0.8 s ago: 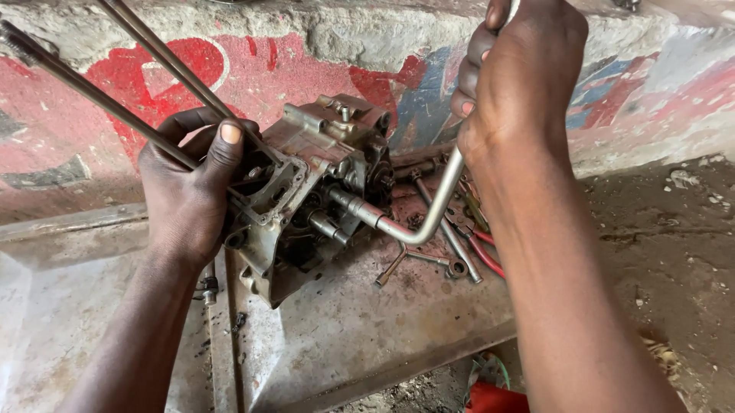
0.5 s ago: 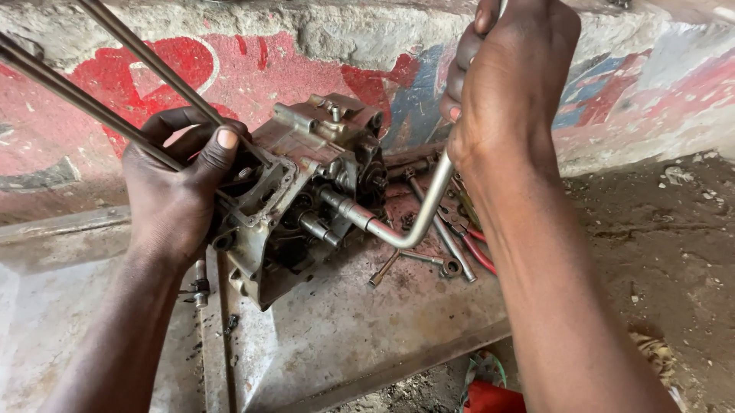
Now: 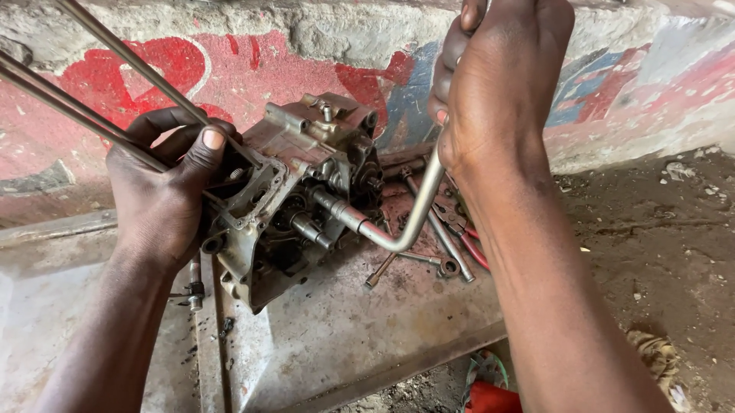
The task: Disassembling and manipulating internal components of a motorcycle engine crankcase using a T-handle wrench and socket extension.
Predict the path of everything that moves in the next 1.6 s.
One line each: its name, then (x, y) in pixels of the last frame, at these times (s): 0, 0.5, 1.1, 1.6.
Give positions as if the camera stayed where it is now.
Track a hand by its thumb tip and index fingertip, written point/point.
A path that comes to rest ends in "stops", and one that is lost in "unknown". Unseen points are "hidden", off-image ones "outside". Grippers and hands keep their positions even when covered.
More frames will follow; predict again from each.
right hand: (495, 4)/(478, 25) outside/(472, 30) outside/(471, 30) outside

